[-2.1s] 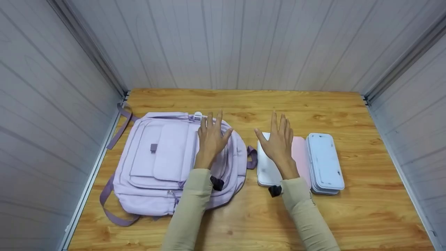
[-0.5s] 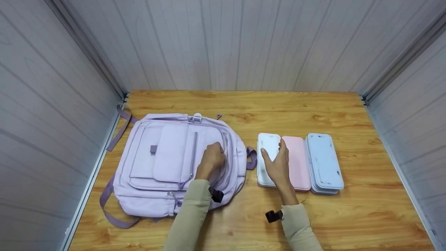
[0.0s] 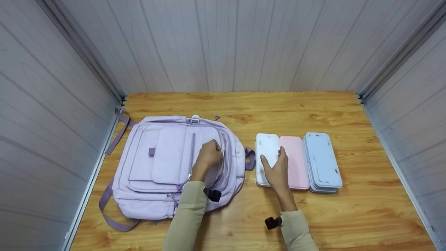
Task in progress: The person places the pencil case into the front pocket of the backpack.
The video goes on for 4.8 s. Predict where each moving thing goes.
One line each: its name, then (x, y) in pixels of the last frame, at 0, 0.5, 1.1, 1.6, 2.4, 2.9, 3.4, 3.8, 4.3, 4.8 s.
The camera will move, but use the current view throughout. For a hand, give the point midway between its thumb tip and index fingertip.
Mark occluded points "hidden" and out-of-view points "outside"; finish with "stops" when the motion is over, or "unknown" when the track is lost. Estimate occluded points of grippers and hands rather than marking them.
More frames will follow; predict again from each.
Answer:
white pencil case: (267, 159) (267, 159) (268, 160) (266, 158) (266, 157) (266, 158) (267, 157) (265, 152) (261, 144) (243, 142)
left hand: (216, 151) (210, 145) (204, 141) (202, 139) (198, 138) (198, 138) (196, 138) (194, 136) stops
right hand: (270, 151) (269, 156) (270, 168) (269, 172) (264, 173) (265, 173) (268, 172) (268, 166) (267, 158) (254, 155)

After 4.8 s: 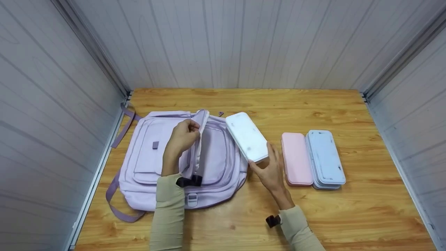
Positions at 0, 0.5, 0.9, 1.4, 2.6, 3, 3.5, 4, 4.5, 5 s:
white pencil case: (247, 137) (231, 146) (225, 147) (225, 145) (220, 141) (218, 140) (215, 138) (213, 137) (211, 138) (209, 138)
right hand: (258, 150) (243, 155) (236, 154) (240, 150) (233, 141) (231, 140) (222, 137) (220, 136) (220, 137) (217, 140)

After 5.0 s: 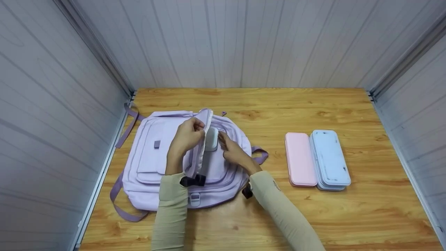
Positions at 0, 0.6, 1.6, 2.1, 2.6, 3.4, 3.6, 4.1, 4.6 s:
right hand: (220, 140) (216, 141) (234, 136) (246, 140) (261, 145) (285, 155) (290, 158) (300, 167) (302, 172)

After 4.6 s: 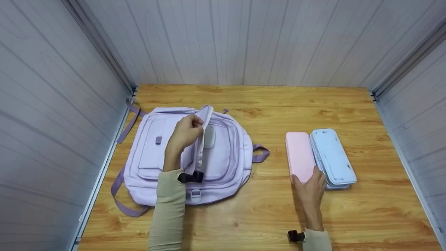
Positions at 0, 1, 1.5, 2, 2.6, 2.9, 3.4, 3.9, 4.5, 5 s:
pink pencil case: (301, 158) (301, 158) (300, 157) (301, 155) (294, 152) (285, 149) (264, 153) (244, 164) (232, 166) (229, 165)
right hand: (303, 171) (303, 174) (305, 173) (308, 170) (307, 166) (303, 163) (288, 162) (269, 166) (253, 168) (247, 165)

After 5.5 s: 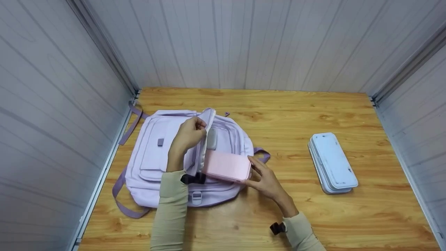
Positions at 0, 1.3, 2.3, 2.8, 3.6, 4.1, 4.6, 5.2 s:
pink pencil case: (227, 166) (219, 163) (210, 162) stops
right hand: (244, 167) (236, 165) (222, 164) (216, 163) (228, 156) (250, 148) (272, 149) (315, 153)

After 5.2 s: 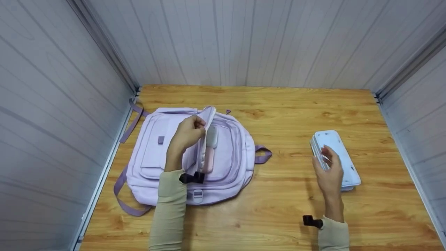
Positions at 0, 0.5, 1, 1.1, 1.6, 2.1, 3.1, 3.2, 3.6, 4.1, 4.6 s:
light blue pencil case: (337, 158) (337, 158) (337, 158) (337, 158) (337, 158) (338, 158) (340, 155) (338, 155) (329, 147) (312, 141) (288, 138)
right hand: (317, 151) (346, 164) (349, 174) (348, 175) (345, 176) (346, 176) (346, 173) (346, 173) (340, 166) (327, 158) (306, 151)

